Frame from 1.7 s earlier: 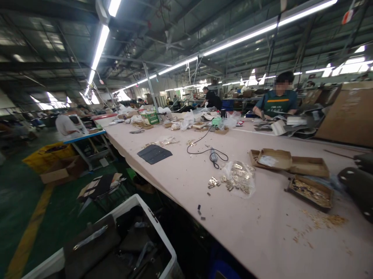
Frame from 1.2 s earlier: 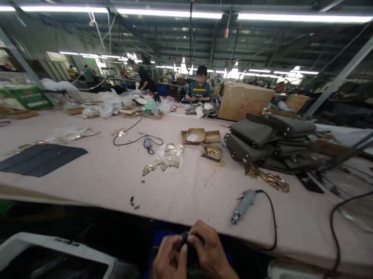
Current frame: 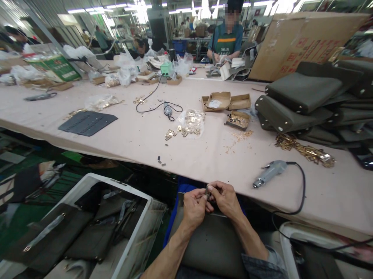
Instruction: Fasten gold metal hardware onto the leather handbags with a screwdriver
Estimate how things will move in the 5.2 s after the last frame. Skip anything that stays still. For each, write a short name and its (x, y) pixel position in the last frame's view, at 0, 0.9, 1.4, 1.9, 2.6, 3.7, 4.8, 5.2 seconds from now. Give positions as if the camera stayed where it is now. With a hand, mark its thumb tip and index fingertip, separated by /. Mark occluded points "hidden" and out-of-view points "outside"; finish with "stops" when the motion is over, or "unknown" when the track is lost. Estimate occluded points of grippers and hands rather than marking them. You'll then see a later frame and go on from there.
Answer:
olive leather handbag: (210, 242) (209, 207) (191, 207) (174, 206) (207, 237) (208, 241) stops
small gold metal clasp piece: hidden hidden (179, 132) (182, 139) (207, 188) (207, 192) stops
right hand: (208, 188)/(207, 190) (196, 147)/(196, 149) (179, 133)/(184, 132) (180, 133)/(181, 134) (208, 184)/(209, 185) (210, 190)/(207, 188) (211, 197)/(206, 198) (208, 196)/(206, 197)

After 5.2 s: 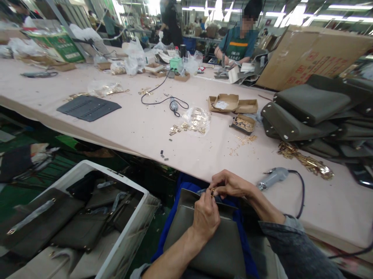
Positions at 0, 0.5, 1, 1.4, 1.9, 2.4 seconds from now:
left hand: (212, 199)/(214, 189) (211, 199)/(214, 191) (211, 198)/(214, 191) (210, 196)/(214, 194) (209, 193)/(212, 196) (207, 193)/(211, 197)

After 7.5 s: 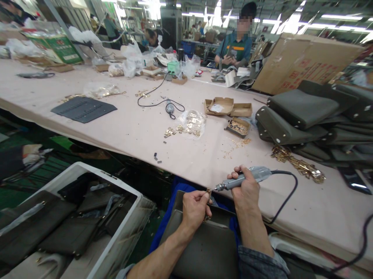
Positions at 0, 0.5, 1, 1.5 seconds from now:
grey corded electric screwdriver: (245, 179) (247, 180) (250, 183) (252, 185)

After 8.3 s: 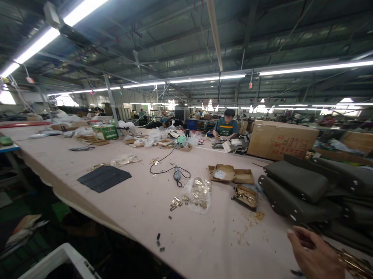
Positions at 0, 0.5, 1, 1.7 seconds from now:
grey corded electric screwdriver: hidden hidden (291, 275) outside
right hand: (290, 232)/(295, 231) (284, 232)/(288, 232) (278, 234)/(274, 230) (295, 257)/(331, 275)

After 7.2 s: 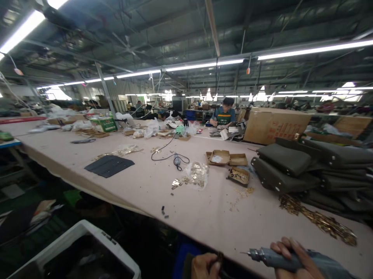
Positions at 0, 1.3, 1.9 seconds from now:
grey corded electric screwdriver: (293, 262) (270, 262) (292, 269)
right hand: (286, 238)/(293, 244) (257, 239)/(264, 246) (275, 243)/(283, 251)

